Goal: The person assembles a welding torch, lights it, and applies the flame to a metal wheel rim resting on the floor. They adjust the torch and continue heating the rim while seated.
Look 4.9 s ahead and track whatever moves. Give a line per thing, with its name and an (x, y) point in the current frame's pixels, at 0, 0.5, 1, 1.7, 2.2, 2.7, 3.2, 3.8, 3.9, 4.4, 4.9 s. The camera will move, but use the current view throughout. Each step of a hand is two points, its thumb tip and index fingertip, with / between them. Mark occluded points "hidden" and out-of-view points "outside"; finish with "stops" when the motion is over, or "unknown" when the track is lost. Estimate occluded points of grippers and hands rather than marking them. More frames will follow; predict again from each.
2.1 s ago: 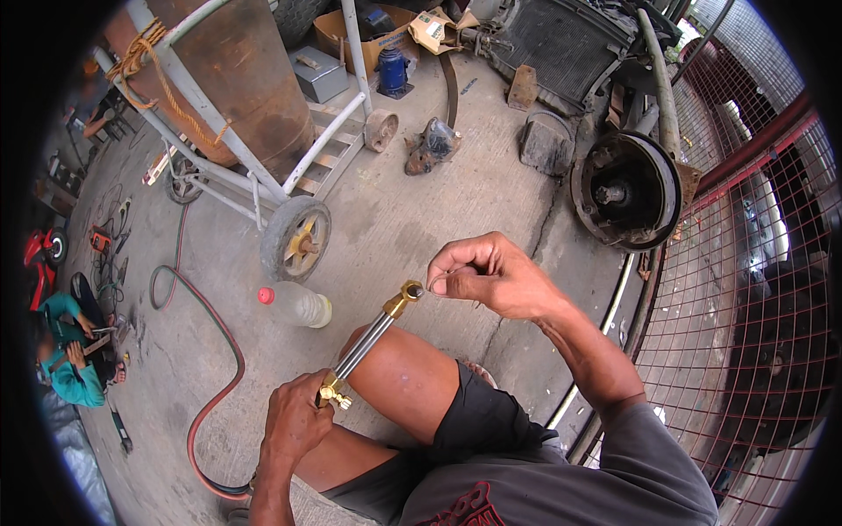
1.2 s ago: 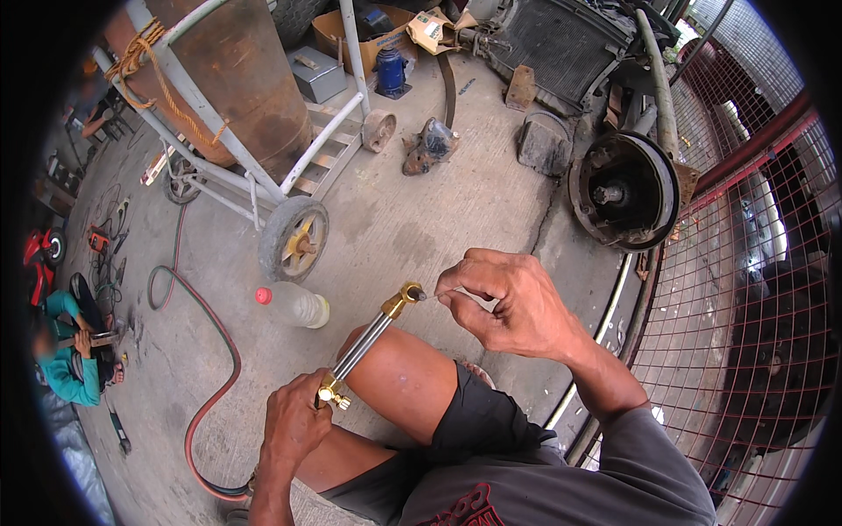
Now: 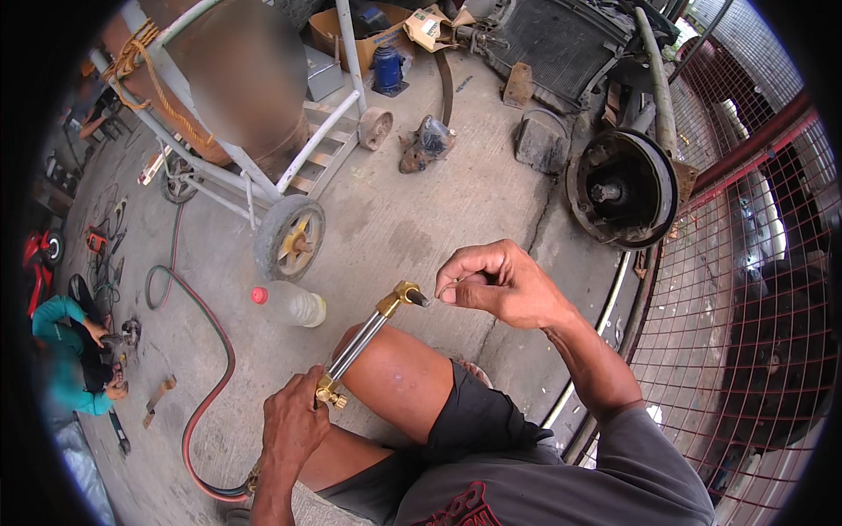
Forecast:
bunch of thin tip-cleaning wires: (453, 285) (461, 283) (451, 303) (444, 302) (439, 300) (443, 290) (440, 283) (468, 268) (464, 275) (448, 291) (454, 300)
right hand: (447, 296)/(436, 296) (456, 298)/(448, 295) (464, 311)/(454, 299) (452, 312)/(443, 296) (446, 314)/(440, 296) (443, 297)/(430, 286) (436, 293)/(423, 290) (456, 277)/(452, 277) (454, 284)/(449, 282) (456, 301)/(442, 290) (459, 307)/(444, 297)

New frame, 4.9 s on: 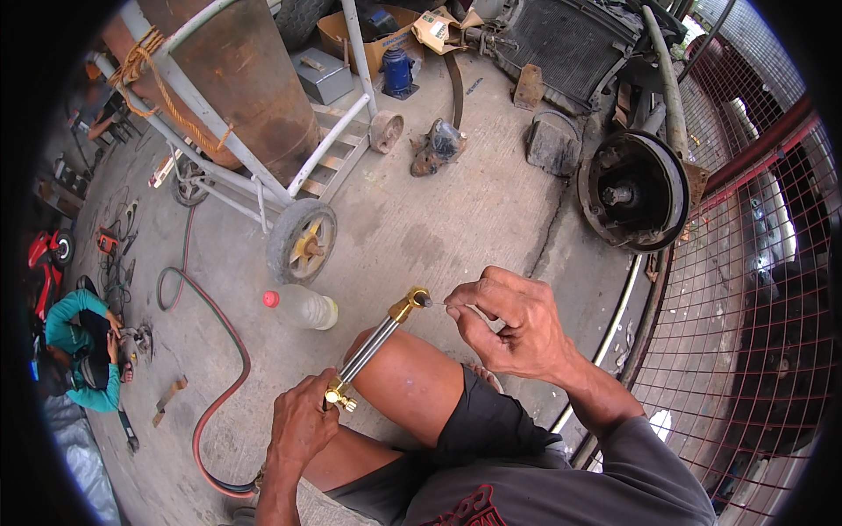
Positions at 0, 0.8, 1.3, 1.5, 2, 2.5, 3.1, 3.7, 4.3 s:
bunch of thin tip-cleaning wires: (464, 306) (466, 308) (450, 315) (449, 315) (453, 317) (466, 310) (454, 309) (461, 295) (449, 297)
left hand: (328, 406)/(330, 370) (329, 408)/(329, 369) (329, 407)/(328, 369) (325, 406)/(326, 368) (327, 406)/(322, 369) (325, 405)/(327, 369) (326, 404)/(330, 369) (328, 405)/(331, 370) (329, 407)/(335, 388)
right hand: (470, 313)/(455, 303) (471, 314)/(454, 303) (464, 325)/(448, 308) (461, 332)/(449, 314) (467, 338)/(462, 324) (483, 321)/(468, 306) (467, 319)/(455, 302) (461, 301)/(452, 289) (447, 302)/(436, 290)

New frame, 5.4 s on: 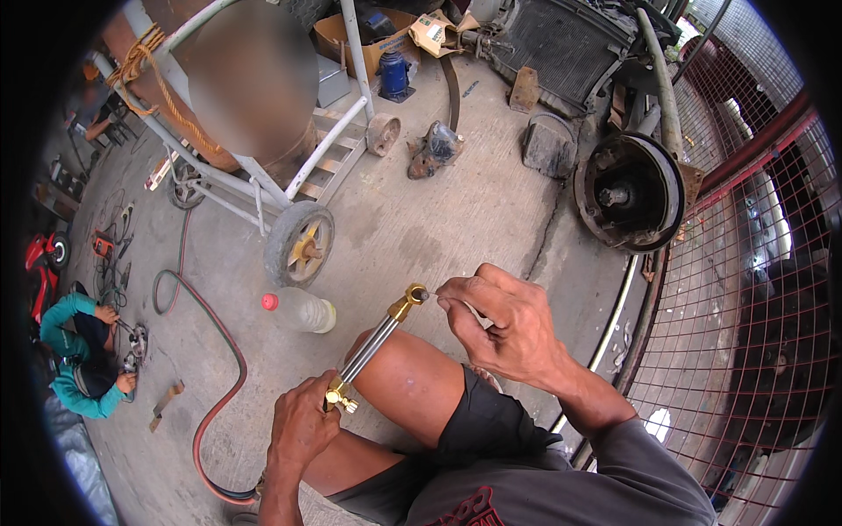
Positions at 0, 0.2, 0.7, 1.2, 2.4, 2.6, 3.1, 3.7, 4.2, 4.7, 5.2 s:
bunch of thin tip-cleaning wires: (447, 299) (449, 303) (449, 302) (457, 293) (460, 336) (467, 328) (493, 298) (487, 314) (482, 292) (459, 283) (480, 277)
left hand: (330, 408)/(332, 371) (329, 408)/(330, 372) (327, 409)/(329, 372) (328, 408)/(329, 371) (329, 408)/(329, 370) (327, 408)/(329, 370) (329, 408)/(331, 371) (333, 409)/(340, 375) (337, 410)/(341, 389) (339, 410)/(343, 391) (336, 410)/(347, 382)
right hand: (457, 307)/(445, 292) (459, 310)/(448, 299) (460, 309)/(450, 300) (455, 301)/(446, 294) (431, 305)/(436, 298) (427, 300)/(423, 296) (475, 265)/(474, 251) (471, 285)/(472, 256) (456, 289)/(458, 284) (444, 286)/(445, 284) (461, 277)/(465, 276)

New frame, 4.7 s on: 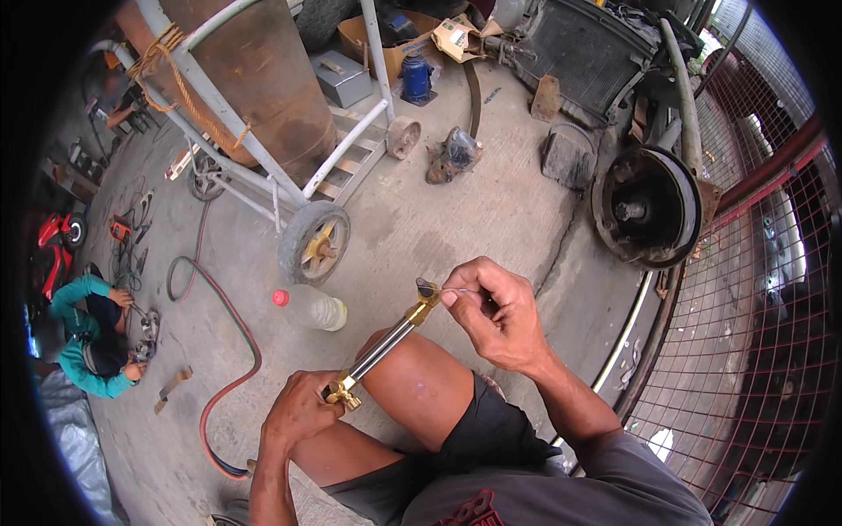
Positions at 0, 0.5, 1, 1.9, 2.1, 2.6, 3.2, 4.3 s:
bunch of thin tip-cleaning wires: (463, 292) (485, 288) (499, 303) (508, 333) (505, 337) stops
left hand: (340, 408)/(345, 389) (336, 407)/(350, 381) (338, 405)/(344, 369) (338, 406)/(339, 369) (336, 407)/(338, 370) (334, 403)/(335, 365) stops
right hand: (448, 294)/(449, 292) (466, 286)/(471, 285) (479, 302)/(484, 300) (489, 329)/(487, 322) (487, 335)/(485, 328) (486, 345)/(480, 336) stops

